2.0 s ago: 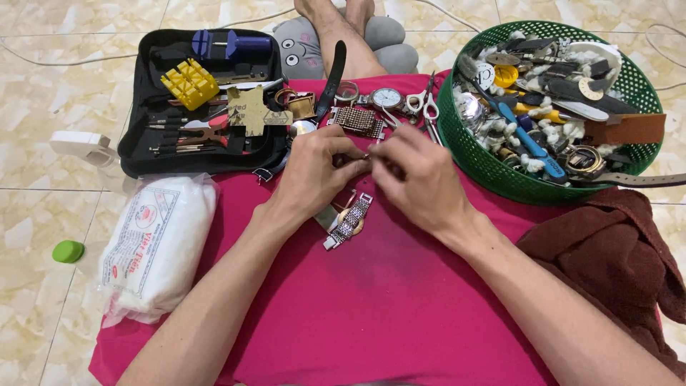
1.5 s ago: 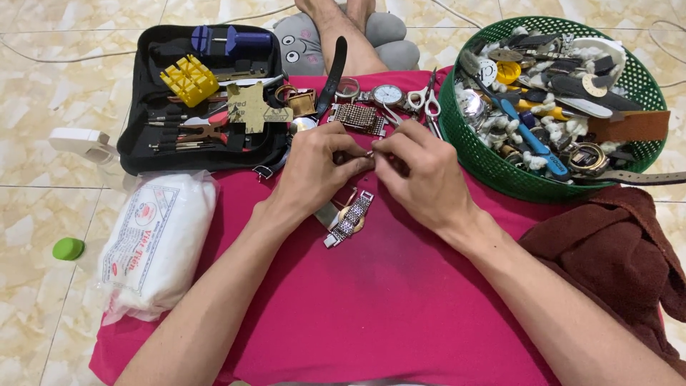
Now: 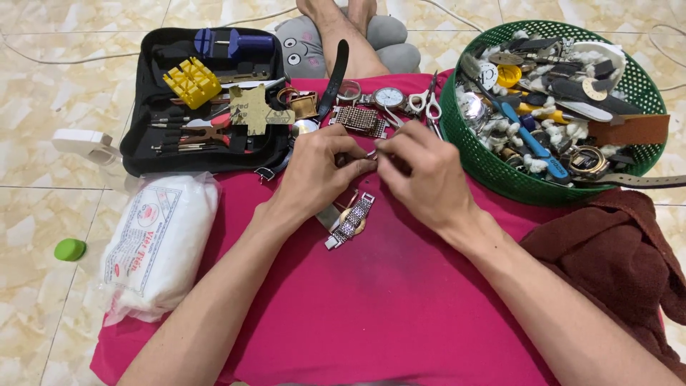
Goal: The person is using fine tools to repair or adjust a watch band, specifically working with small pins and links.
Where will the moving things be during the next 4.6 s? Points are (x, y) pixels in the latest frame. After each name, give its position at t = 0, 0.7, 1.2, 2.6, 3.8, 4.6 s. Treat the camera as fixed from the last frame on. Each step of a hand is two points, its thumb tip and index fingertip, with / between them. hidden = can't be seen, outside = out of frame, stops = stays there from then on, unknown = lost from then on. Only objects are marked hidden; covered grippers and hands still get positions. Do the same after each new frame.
right hand: (379, 151)/(381, 149) (369, 163)/(372, 160) (374, 155)/(376, 153) (384, 147)/(382, 146) (378, 150)/(380, 149) (366, 164)/(368, 163)

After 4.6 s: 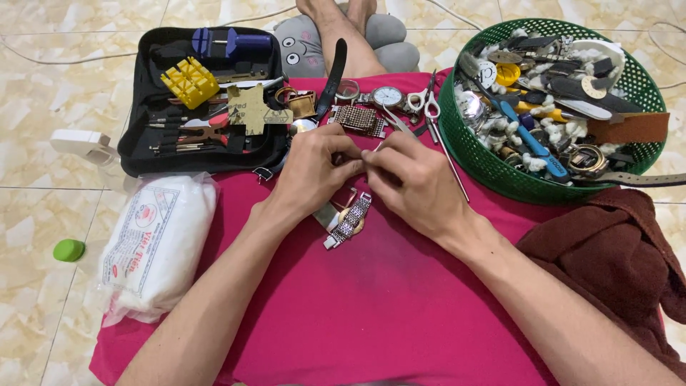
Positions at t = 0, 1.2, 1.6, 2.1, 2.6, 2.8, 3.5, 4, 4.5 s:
right hand: (365, 164)/(367, 163) (377, 158)/(378, 155) (373, 164)/(372, 162) (376, 162)/(376, 159) (376, 159)/(377, 156) (370, 167)/(370, 164) (372, 163)/(374, 159) (379, 158)/(381, 157) (382, 157)/(382, 156)

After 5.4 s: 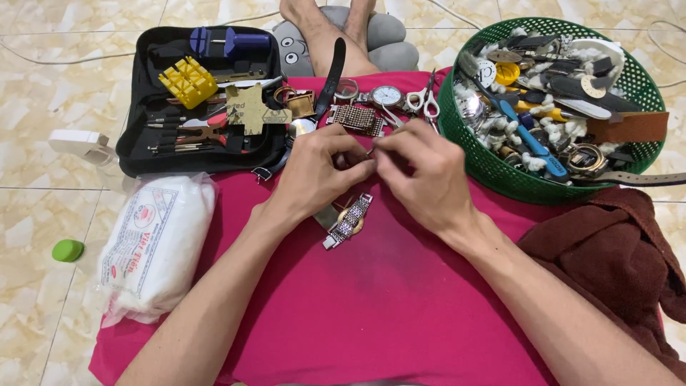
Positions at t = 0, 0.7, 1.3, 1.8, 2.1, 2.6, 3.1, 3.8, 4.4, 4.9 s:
left hand: (369, 166)/(366, 161) (362, 158)/(364, 146) (374, 170)/(369, 153) (362, 159)/(368, 143) (363, 158)/(368, 147) (365, 161)/(371, 150) (371, 159)/(376, 151) stops
right hand: (378, 148)/(378, 145) (381, 154)/(376, 147) (387, 154)/(382, 146) (398, 141)/(387, 137) (395, 141)/(387, 134) (389, 150)/(382, 141) stops

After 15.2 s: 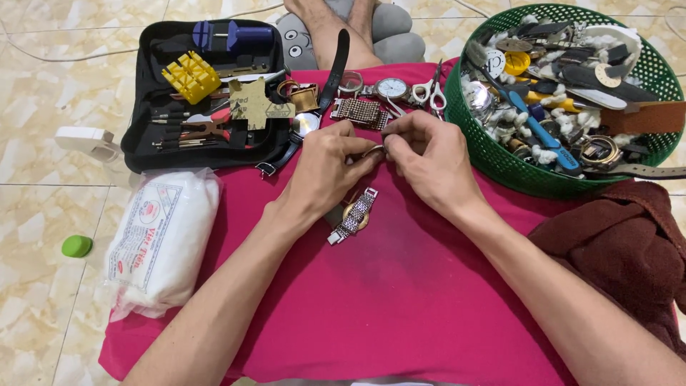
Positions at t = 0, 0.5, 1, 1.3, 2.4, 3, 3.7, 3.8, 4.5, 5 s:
small curved metal watch part: (374, 149) (373, 149) (374, 148) (374, 149) (376, 150) (375, 151) (378, 148) (378, 148) (378, 135) (381, 139)
left hand: (376, 156)/(382, 151) (375, 156)/(381, 151) (376, 157)/(382, 150) (376, 156)/(381, 149) (376, 158)/(381, 151) (377, 159)/(383, 152) (385, 157)/(361, 149) (384, 157)/(371, 148) (372, 144)/(377, 134) (373, 147)/(381, 140)

